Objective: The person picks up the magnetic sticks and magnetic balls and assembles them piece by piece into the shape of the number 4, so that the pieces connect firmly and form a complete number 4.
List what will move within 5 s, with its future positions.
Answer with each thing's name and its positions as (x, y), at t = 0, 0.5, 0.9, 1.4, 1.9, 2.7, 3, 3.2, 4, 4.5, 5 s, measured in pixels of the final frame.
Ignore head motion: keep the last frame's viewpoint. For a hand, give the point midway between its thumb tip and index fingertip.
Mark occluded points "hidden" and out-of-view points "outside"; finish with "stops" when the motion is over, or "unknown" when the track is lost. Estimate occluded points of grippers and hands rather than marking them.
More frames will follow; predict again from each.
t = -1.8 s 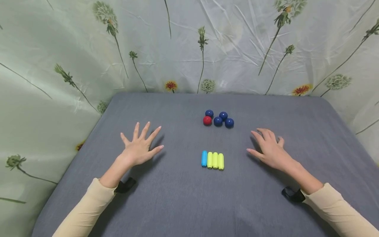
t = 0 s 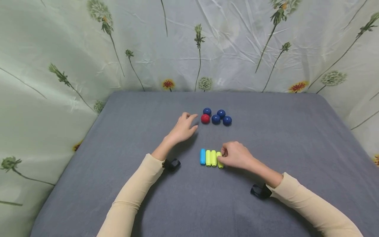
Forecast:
red magnetic ball: (205, 118) (205, 118) (206, 118) (203, 123) (203, 131) (202, 132) (201, 133) stops
yellow magnetic stick: (220, 160) (224, 156) (225, 155) (225, 148) (220, 141) (214, 135) (212, 135) (212, 135) stops
left hand: (196, 121) (204, 117) (207, 117) (205, 122) (204, 128) (201, 131) (202, 131) (203, 133) stops
right hand: (221, 159) (222, 159) (223, 157) (223, 150) (217, 142) (210, 136) (208, 136) (207, 136) (211, 135) (227, 125) (229, 117)

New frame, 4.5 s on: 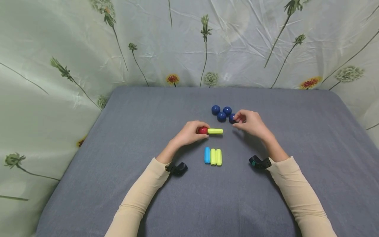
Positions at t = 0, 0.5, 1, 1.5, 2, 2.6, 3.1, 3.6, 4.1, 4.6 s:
red magnetic ball: (203, 131) (203, 130) (203, 131) (203, 130) (203, 130) (199, 125) (198, 118) (200, 117) stops
yellow magnetic stick: (215, 132) (215, 131) (215, 131) (215, 130) (214, 130) (211, 129) (205, 127) (203, 127) stops
dark blue magnetic ball: (233, 118) (233, 119) (234, 119) (231, 127) (227, 131) (222, 133) (213, 136) (205, 137) (201, 137) (201, 137)
left hand: (208, 133) (207, 132) (207, 132) (207, 132) (207, 132) (201, 125) (198, 117) (200, 115) stops
right hand: (233, 123) (236, 115) (232, 118) (229, 127) (224, 131) (219, 134) (210, 137) (207, 137) (205, 137) (220, 149)

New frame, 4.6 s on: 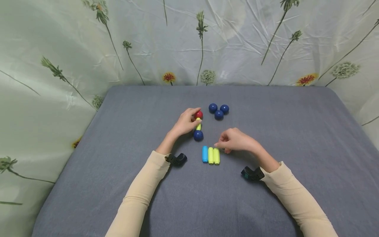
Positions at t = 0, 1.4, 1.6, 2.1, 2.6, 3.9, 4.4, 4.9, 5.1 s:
yellow magnetic stick: (217, 156) (216, 138) (213, 138) (210, 137) stops
left hand: (199, 114) (199, 114) (199, 115) (199, 115) (202, 123) (203, 137) stops
right hand: (217, 148) (212, 139) (209, 138) (205, 138) (205, 138) (208, 130) (216, 114) (216, 115) (217, 118)

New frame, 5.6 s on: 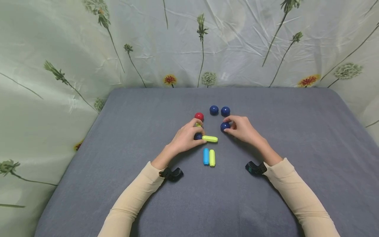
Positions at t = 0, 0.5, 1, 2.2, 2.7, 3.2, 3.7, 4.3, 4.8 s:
yellow magnetic stick: (212, 157) (212, 157) (212, 157) (212, 157) (212, 157) (212, 157) (212, 157) (216, 155) (225, 155)
dark blue magnetic ball: (225, 127) (228, 133) (226, 139) (222, 138) stops
right hand: (223, 126) (225, 132) (224, 139) (219, 139) (219, 139) (226, 146) (215, 158) (217, 159) (226, 157)

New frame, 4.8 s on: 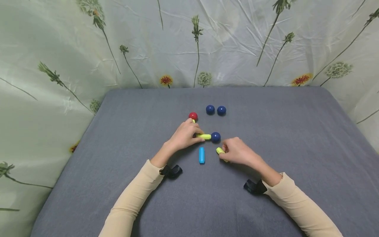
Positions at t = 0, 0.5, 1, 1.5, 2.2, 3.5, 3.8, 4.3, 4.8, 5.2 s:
yellow magnetic stick: (221, 153) (226, 149) (228, 140) (226, 133) (217, 126) stops
dark blue magnetic ball: (221, 111) (221, 111) (221, 111) (221, 111) (221, 111) (221, 111) (221, 111) (221, 111) (217, 115) (216, 117)
left hand: (203, 139) (203, 139) (203, 138) (203, 138) (203, 139) (211, 137) stops
right hand: (222, 156) (225, 150) (228, 141) (225, 132) (217, 125) (216, 125) (222, 117) (220, 109) (215, 113) (215, 114)

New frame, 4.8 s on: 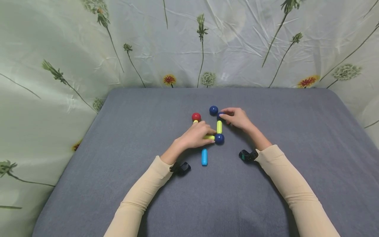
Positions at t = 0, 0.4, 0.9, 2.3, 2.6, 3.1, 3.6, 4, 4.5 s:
light blue magnetic stick: (204, 157) (204, 157) (204, 157) (204, 157) (204, 157) (205, 157) (218, 155) (219, 151) (219, 151)
right hand: (219, 114) (219, 115) (219, 115) (221, 145) (212, 154) (207, 158) (218, 157) (219, 154) (220, 152)

